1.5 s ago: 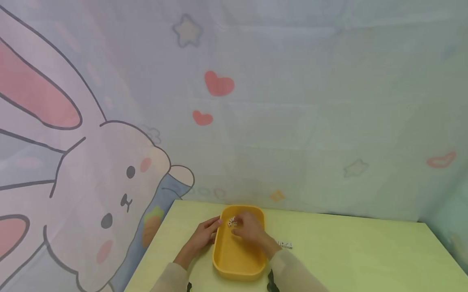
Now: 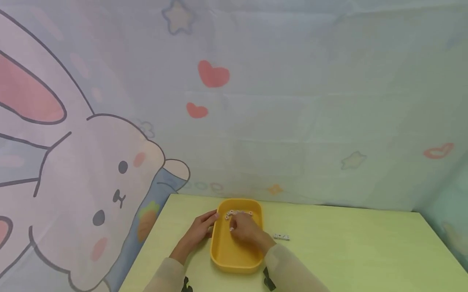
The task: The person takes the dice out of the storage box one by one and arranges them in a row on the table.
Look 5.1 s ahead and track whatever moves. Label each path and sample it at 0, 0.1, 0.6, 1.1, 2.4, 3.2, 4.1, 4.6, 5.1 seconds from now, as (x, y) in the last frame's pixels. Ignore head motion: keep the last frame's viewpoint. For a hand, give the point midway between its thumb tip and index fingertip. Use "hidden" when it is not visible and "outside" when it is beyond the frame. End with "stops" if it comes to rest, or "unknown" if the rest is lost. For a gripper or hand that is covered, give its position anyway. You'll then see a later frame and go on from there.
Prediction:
small white die: (232, 230) (231, 229) (231, 229) (231, 229) (288, 231) (293, 239) stops
right hand: (232, 225) (231, 225) (230, 225) (230, 225) (282, 226) (284, 235) (266, 219) (234, 211) (225, 215)

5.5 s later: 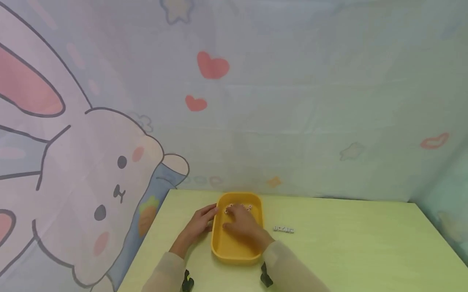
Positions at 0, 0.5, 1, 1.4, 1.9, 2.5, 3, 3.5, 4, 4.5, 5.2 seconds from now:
small white die: hidden hidden (227, 223) (228, 223) (228, 223) (244, 218) (287, 214) (297, 228) (296, 229) (296, 228) hidden
right hand: (224, 213) (224, 216) (226, 219) (227, 219) (228, 219) (242, 213) (281, 211) (292, 224) (291, 224) (288, 225) (263, 204)

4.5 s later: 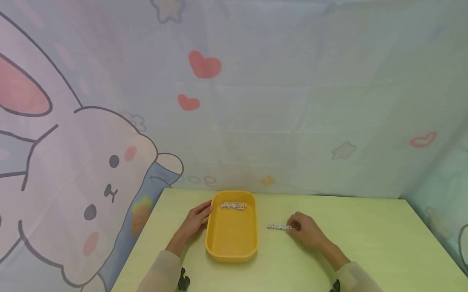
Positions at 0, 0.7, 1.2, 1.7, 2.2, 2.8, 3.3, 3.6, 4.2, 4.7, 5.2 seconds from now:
small white die: hidden hidden hidden hidden hidden hidden hidden hidden (247, 204) (267, 199) (288, 207)
right hand: (282, 224) (257, 203) (242, 201) (241, 204) (241, 204) (242, 205) (242, 206) (241, 206) (246, 200) (262, 196) (283, 205)

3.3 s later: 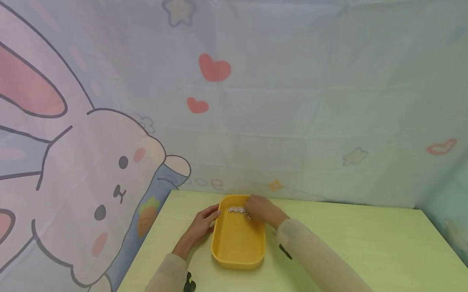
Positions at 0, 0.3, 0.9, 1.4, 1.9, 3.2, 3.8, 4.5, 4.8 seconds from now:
small white die: hidden hidden (254, 207) (275, 203) (296, 212) (302, 235) (300, 233) hidden hidden
right hand: (249, 210) (248, 209) (253, 203) (270, 200) (290, 209) (297, 231) (292, 229) (280, 216) (262, 208)

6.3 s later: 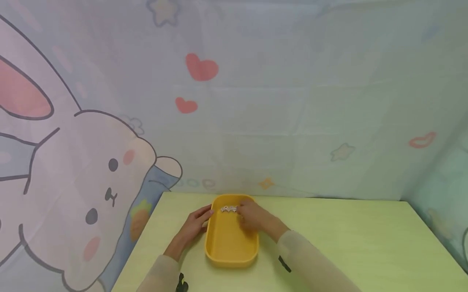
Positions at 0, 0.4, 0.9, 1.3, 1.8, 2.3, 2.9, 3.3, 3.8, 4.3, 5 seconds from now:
small white die: hidden hidden hidden hidden hidden (252, 213) (297, 224) (298, 229) (297, 230) hidden hidden
right hand: (238, 215) (242, 216) (242, 216) (242, 216) (239, 216) (249, 209) (289, 221) (291, 224) (289, 226) (286, 221) (244, 202)

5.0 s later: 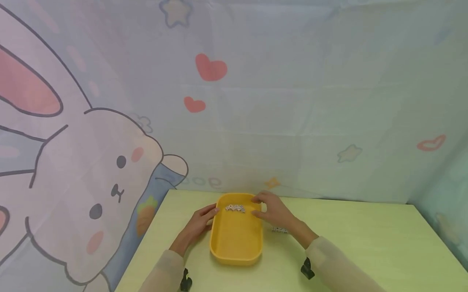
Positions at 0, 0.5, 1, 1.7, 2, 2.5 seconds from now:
right hand: (249, 203) (240, 205) (241, 211) (241, 212) (243, 214) (242, 215)

